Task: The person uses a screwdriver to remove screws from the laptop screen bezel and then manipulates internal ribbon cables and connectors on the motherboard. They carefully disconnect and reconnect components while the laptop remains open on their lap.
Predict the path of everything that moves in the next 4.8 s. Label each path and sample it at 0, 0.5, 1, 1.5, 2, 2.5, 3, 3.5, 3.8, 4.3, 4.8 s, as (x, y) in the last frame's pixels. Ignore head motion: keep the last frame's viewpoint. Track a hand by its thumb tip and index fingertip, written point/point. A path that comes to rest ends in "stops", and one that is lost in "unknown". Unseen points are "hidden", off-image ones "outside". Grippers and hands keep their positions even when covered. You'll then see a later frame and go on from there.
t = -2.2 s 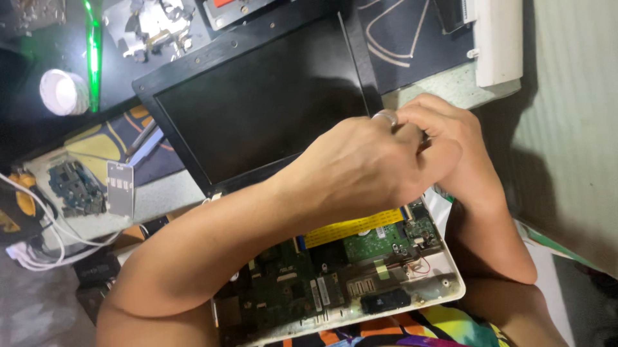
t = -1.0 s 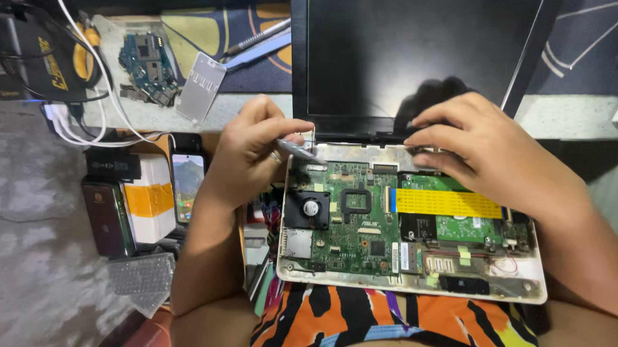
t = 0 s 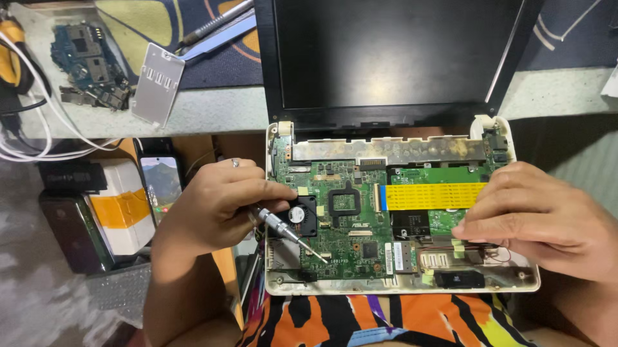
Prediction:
open white laptop with exposed motherboard: (388, 175) (389, 176) (395, 169) (397, 166) (394, 161) (399, 151) (398, 154) (402, 153) (406, 156) (403, 148) (412, 120)
silver precision screwdriver: (280, 227) (291, 226) (320, 256) (284, 250) (246, 117) (254, 130) (270, 136) (277, 123) (278, 125) (252, 128) (263, 203)
thin black antenna wire: (362, 231) (366, 238) (389, 221) (413, 195) (387, 171) (385, 183) (382, 195) (392, 193) (397, 188) (398, 172) (401, 145)
left hand: (284, 211)/(289, 197) (272, 222)/(297, 206) (358, 232)/(348, 210) (318, 206)/(314, 191) (263, 105)/(285, 83) (276, 94)/(311, 87) (284, 100)/(317, 92) (289, 107)/(316, 91) (288, 108)/(316, 95) (282, 100)/(302, 84) (272, 145)/(284, 123)
right hand: (499, 247)/(465, 228) (491, 260)/(464, 245) (481, 244)/(453, 224) (495, 212)/(489, 197) (493, 191)/(496, 183) (496, 179)/(508, 176) (475, 162)/(483, 162) (472, 158)/(480, 150) (476, 157)/(485, 147) (477, 148)/(488, 144) (518, 135)/(519, 137)

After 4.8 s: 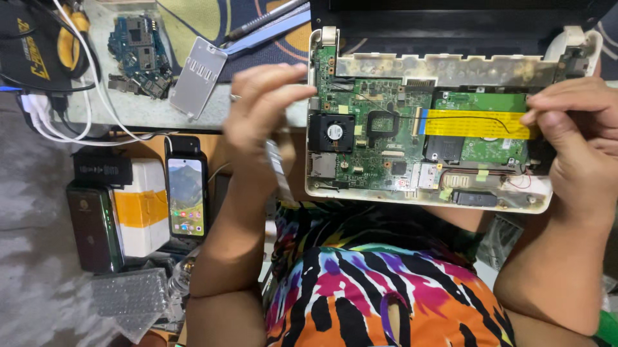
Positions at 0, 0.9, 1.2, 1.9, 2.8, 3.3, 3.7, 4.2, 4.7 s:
open white laptop with exposed motherboard: (431, 102) (427, 104) (421, 98) (427, 137) (420, 155) stops
silver precision screwdriver: (276, 166) (370, 186) (391, 185) (390, 282) (384, 283) (381, 291) (389, 285) (391, 284) (403, 280)
thin black antenna wire: (421, 118) (431, 127) (424, 128) (428, 187) (349, 162) (352, 168) (355, 170) (351, 169) (346, 167)
left hand: (290, 105)/(305, 79) (363, 134)/(379, 105) (372, 127)/(382, 98) (397, 229)/(418, 203) (400, 231)/(412, 212) (391, 243)/(412, 222) (401, 237)/(416, 217) (401, 235)/(414, 216) (402, 240)/(421, 218)
right hand: (542, 115)/(543, 117) (538, 111)/(553, 109) (518, 112)/(537, 108) (505, 160)/(513, 149) (467, 219)/(464, 213) (461, 212)/(472, 205) (451, 215)/(464, 207) (450, 213)/(464, 208) (462, 214)/(453, 206)

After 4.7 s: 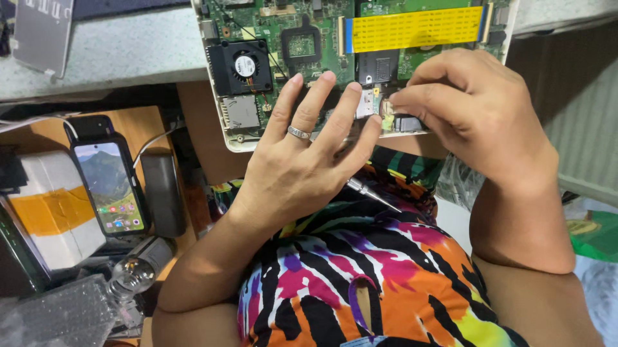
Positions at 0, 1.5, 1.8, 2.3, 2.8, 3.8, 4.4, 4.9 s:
right hand: (412, 108)/(402, 95) (392, 132)/(402, 112) (395, 121)/(397, 110) (403, 120)/(396, 104) (407, 131)/(392, 113) (413, 126)/(396, 114) (414, 127)/(396, 115) (396, 140)/(392, 113)

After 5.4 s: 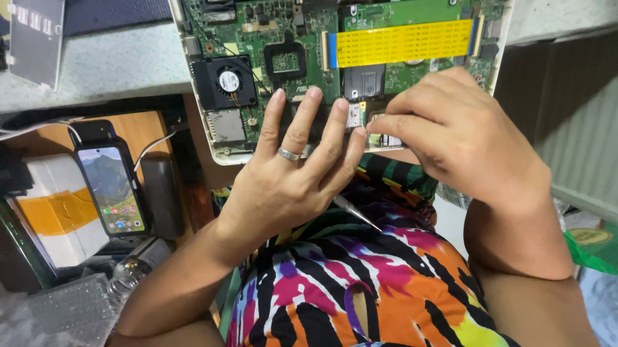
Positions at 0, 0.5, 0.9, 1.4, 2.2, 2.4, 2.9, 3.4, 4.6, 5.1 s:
thin black antenna wire: (266, 91) (264, 93) (261, 93) (258, 95) (256, 92) stops
left hand: (344, 162)/(356, 126) (336, 163)/(355, 127) (341, 162)/(345, 126) (334, 164)/(350, 127) (335, 162)/(342, 135) (333, 165)/(342, 135) (334, 164)/(345, 130) (333, 166)/(344, 128) (335, 162)/(340, 134) (337, 166)/(346, 132)
right hand: (380, 156)/(374, 124) (400, 143)/(379, 120) (393, 143)/(370, 120) (388, 144)/(367, 123) (388, 143)/(370, 123) (392, 140)/(371, 122) (390, 140)/(370, 122) (389, 139)/(366, 119) (378, 128)/(374, 119) (371, 126)/(371, 117)

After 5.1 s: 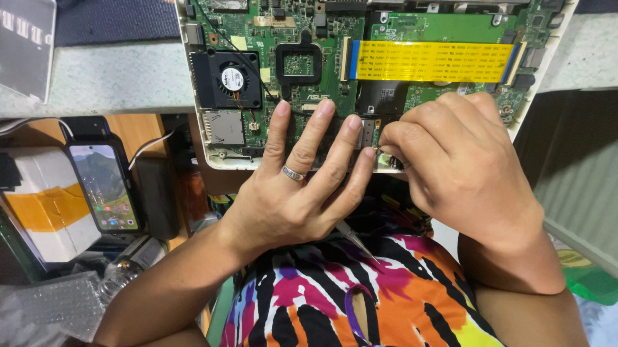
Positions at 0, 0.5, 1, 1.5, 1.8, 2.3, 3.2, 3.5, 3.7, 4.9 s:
silver precision screwdriver: (346, 229) (347, 229) (351, 225) (348, 227) (350, 225) (349, 226) (352, 226) (360, 223) (359, 220) (349, 229)
thin black antenna wire: (271, 96) (271, 96) (274, 100) (277, 95) (278, 92) (277, 93) (277, 93) (278, 90) (283, 85) (304, 101)
left hand: (348, 181)/(362, 148) (348, 180)/(360, 144) (351, 175)/(359, 144) (347, 175)/(357, 141) (347, 173)/(354, 143) (349, 171)/(358, 143) (349, 179)/(363, 143) (355, 171)/(361, 138) stops
right hand: (389, 146)/(392, 136) (395, 152)/(389, 138) (395, 150)/(389, 138) (390, 147)/(396, 137) (391, 142)/(398, 134) (391, 143)/(398, 135) (392, 141)/(398, 135) (392, 142)/(398, 134) (392, 140)/(399, 132) (401, 146)/(408, 138)

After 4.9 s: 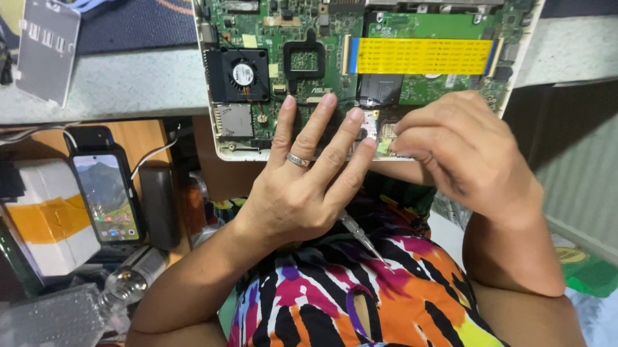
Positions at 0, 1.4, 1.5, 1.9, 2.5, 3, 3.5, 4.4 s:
silver precision screwdriver: (351, 225) (349, 225) (349, 225) (371, 222) (362, 224) (351, 213) (368, 209) (346, 216)
left hand: (355, 172)/(365, 139) (354, 171)/(367, 137) (353, 171)/(366, 137) (369, 165)/(379, 138) (372, 163)/(379, 141) (375, 145)/(375, 134) (369, 152)/(374, 129) (346, 166)/(369, 142)
right hand: (398, 145)/(404, 137) (381, 158)/(396, 136) (382, 159)/(396, 137) (397, 144)/(408, 136) (391, 151)/(399, 141) (393, 154)/(408, 136) (397, 147)/(398, 130) (397, 137)/(402, 127)

